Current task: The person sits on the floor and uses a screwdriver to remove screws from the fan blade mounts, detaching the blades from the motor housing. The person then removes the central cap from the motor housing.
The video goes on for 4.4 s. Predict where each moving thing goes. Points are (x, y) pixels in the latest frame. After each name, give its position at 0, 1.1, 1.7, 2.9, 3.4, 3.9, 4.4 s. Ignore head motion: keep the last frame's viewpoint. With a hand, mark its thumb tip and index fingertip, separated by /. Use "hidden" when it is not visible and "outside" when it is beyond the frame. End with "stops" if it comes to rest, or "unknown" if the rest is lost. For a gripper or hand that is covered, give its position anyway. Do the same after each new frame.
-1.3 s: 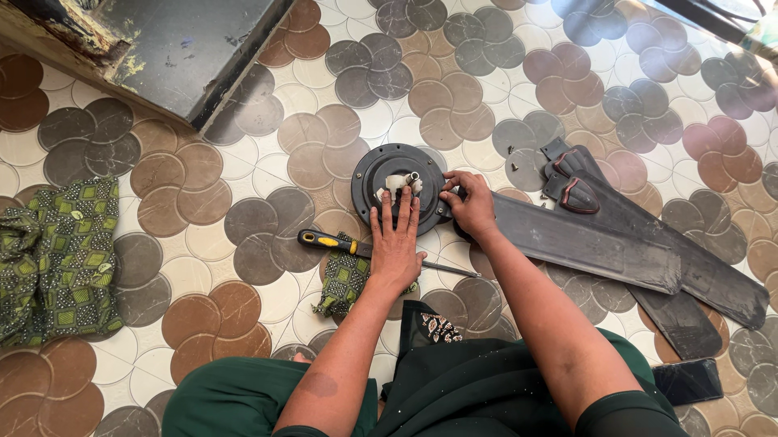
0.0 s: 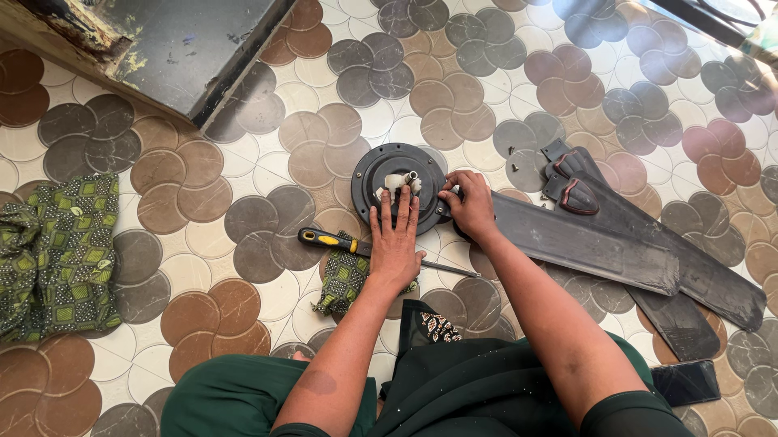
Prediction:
black and yellow screwdriver: (365, 249) (365, 249) (365, 249) (365, 249) (393, 254) (374, 185) (502, 116)
small green patterned rag: (344, 280) (344, 280) (344, 280) (344, 280) (396, 280) (405, 262) (405, 262)
left hand: (425, 252)/(414, 196) (450, 220)/(443, 203) (446, 224)/(441, 218) (428, 220)/(434, 211) (380, 201)/(381, 184) (363, 173)/(295, 168) (522, 126)/(518, 67)
right hand: (443, 194)/(448, 188) (461, 212)/(458, 206) (459, 230)/(455, 219) (504, 177)/(498, 174) (435, 267)/(438, 257) (442, 248)/(444, 258) (451, 178)/(452, 169)

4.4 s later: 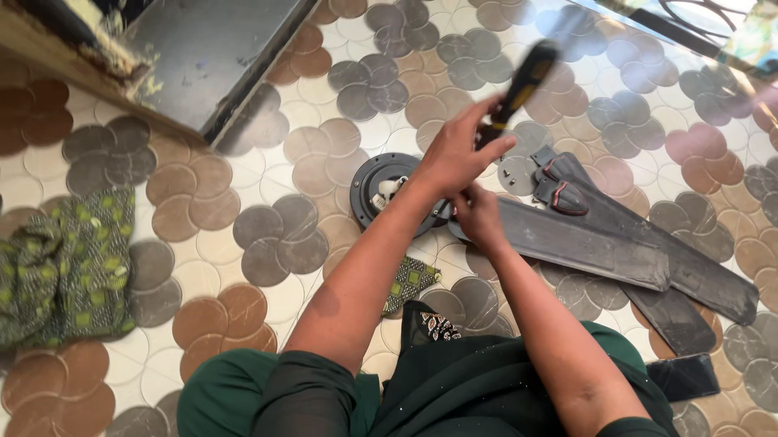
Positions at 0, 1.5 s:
black and yellow screwdriver: (489, 134) (527, 150)
left hand: (508, 141)/(500, 90) (554, 121)/(565, 134)
right hand: (451, 196)/(452, 187) (432, 207)/(436, 199)

